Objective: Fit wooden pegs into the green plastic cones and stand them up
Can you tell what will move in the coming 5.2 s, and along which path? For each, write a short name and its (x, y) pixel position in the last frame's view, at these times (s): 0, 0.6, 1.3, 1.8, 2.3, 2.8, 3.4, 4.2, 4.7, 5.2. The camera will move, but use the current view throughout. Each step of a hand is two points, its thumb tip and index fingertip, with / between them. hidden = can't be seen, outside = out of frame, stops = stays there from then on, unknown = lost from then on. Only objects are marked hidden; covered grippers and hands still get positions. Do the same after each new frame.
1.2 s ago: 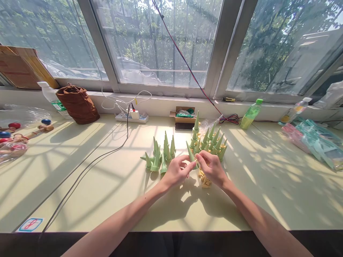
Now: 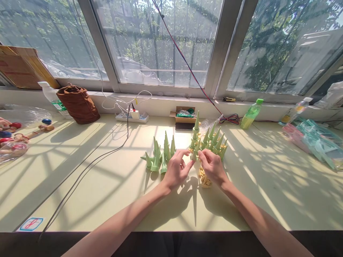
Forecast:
green plastic cone: (195, 154) (195, 162) (194, 159) (193, 158) (192, 157) (193, 156) (194, 155) (196, 164) (194, 159) (194, 155)
left hand: (195, 160)/(193, 155) (197, 160)/(192, 168) (197, 165)/(196, 160) (189, 151)/(192, 169) (197, 160)/(193, 165) (196, 165)/(196, 162) (191, 153)/(192, 174) (197, 161)/(193, 165) (196, 164)/(196, 157) (189, 150)/(193, 167)

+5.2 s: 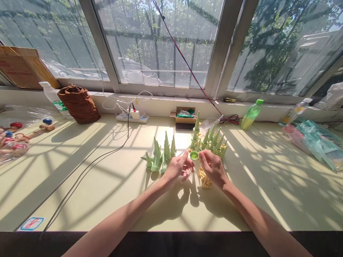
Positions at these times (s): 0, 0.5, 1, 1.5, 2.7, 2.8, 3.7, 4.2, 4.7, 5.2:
left hand: (189, 151)/(193, 167) (194, 157)/(195, 166) (198, 167)/(197, 159) (194, 165)/(197, 157) (196, 158)/(194, 168) (197, 160)/(192, 166) (191, 154)/(191, 166) (197, 163)/(194, 167) (196, 163)/(194, 158) (193, 154)/(196, 170)

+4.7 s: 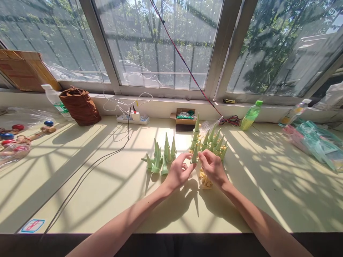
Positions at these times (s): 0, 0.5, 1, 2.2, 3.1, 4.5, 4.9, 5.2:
green plastic cone: (195, 155) (194, 159) (195, 163) (195, 164) (196, 157) (194, 160) stops
left hand: (196, 164)/(194, 159) (194, 155)/(197, 171) (199, 166)/(194, 162) (196, 160)/(194, 167) (194, 157)/(195, 173) (191, 154)/(196, 172) (192, 155)/(195, 163) (191, 154)/(194, 164)

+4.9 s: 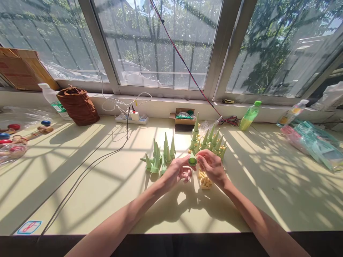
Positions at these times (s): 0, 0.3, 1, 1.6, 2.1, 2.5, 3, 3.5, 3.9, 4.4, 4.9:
left hand: (191, 155)/(194, 164) (190, 154)/(193, 164) (194, 161)/(192, 171) (197, 168)/(194, 170) (194, 163)/(193, 156) (194, 158)/(192, 171) (195, 166)/(193, 166) (195, 161)/(192, 162) (193, 156)/(192, 167) (196, 168)/(195, 164) (191, 156)/(191, 165)
right hand: (198, 157)/(198, 159) (197, 157)/(197, 160) (196, 157)/(200, 165) (197, 156)/(205, 166) (198, 153)/(202, 163) (196, 156)/(200, 165) (196, 156)/(203, 167) (199, 153)/(201, 161) (195, 157)/(199, 166) (196, 157)/(203, 167) (199, 153)/(202, 162)

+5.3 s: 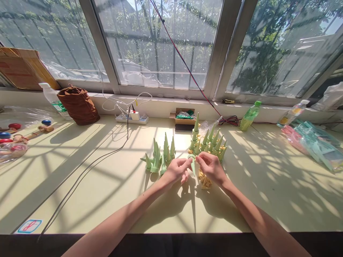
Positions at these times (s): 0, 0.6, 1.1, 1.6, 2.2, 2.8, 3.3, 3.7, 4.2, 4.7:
green plastic cone: (192, 163) (193, 162) (194, 158) (192, 163) (195, 158) (193, 156) (191, 160) (192, 158) stops
left hand: (194, 159)/(191, 171) (195, 164)/(192, 163) (193, 162)/(193, 157) (194, 158)/(192, 165) (195, 165)/(198, 160) (195, 162)/(195, 159) (195, 161)/(193, 164) (194, 159)/(193, 161) (194, 160)/(192, 158) (193, 160)/(193, 157)

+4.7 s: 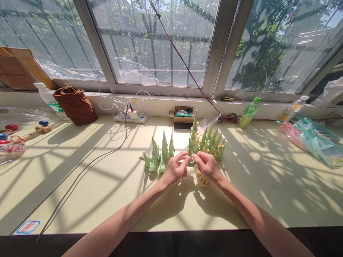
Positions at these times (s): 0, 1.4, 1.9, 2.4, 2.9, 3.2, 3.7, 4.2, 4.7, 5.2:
green plastic cone: (190, 154) (192, 157) (191, 157) (187, 157) stops
left hand: (192, 158)/(192, 155) (193, 160)/(191, 170) (193, 160)/(192, 169) (189, 160)/(189, 160) (187, 163)/(187, 163) (190, 163)/(188, 155) (189, 163)/(189, 157) (189, 163)/(189, 157) (189, 162)/(189, 157) (188, 160)/(190, 159)
right hand: (193, 155)/(201, 165) (189, 166)/(199, 171) (189, 165)/(199, 171) (194, 157)/(198, 163) (199, 156)/(199, 159) (198, 165)/(201, 166) (196, 170)/(203, 170) (196, 167)/(202, 169) (197, 164)/(201, 168) (197, 158)/(199, 162)

